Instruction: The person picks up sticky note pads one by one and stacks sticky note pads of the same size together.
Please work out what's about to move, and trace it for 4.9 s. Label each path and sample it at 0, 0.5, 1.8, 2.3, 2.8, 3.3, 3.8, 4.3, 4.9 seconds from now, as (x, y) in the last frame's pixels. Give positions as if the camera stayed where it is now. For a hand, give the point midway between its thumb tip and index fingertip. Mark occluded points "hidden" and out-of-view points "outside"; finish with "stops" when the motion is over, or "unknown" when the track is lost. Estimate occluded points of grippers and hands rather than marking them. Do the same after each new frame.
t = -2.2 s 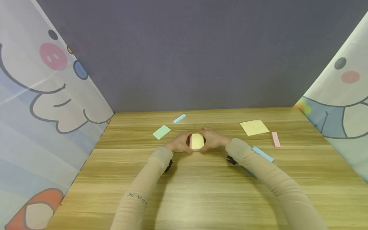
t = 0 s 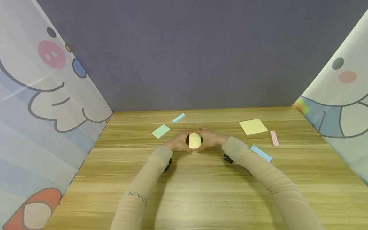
left hand: (192, 143) (192, 143) (191, 142) (183, 135) (161, 127) (152, 126) (155, 131) (156, 132) (157, 134)

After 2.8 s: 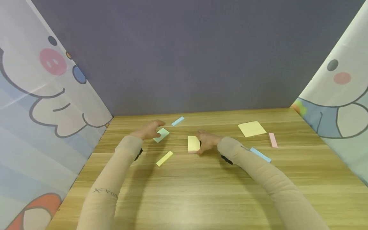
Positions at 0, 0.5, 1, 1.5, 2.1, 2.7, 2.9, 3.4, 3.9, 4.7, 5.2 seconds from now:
left hand: (160, 131) (151, 129) (155, 135) (155, 135) (156, 137) (156, 140) stops

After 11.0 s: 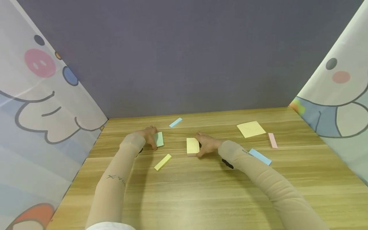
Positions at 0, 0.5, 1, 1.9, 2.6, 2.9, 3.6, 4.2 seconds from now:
green rectangular sticky note pad: (158, 139) (158, 138) (160, 137) (167, 135) (172, 137) (176, 138) (180, 140) (187, 143)
left hand: (154, 142) (154, 141) (156, 140) (162, 139) (169, 140) (172, 141) (176, 142) (184, 145)

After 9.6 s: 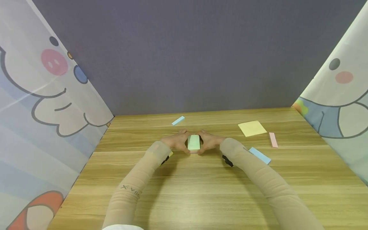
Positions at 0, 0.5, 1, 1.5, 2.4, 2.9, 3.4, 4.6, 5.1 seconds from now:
left hand: (191, 146) (191, 146) (190, 146) (189, 145) (179, 150) (170, 153) (166, 158) (156, 164) (157, 167)
right hand: (196, 146) (195, 146) (196, 144) (197, 142) (225, 141) (229, 143) stops

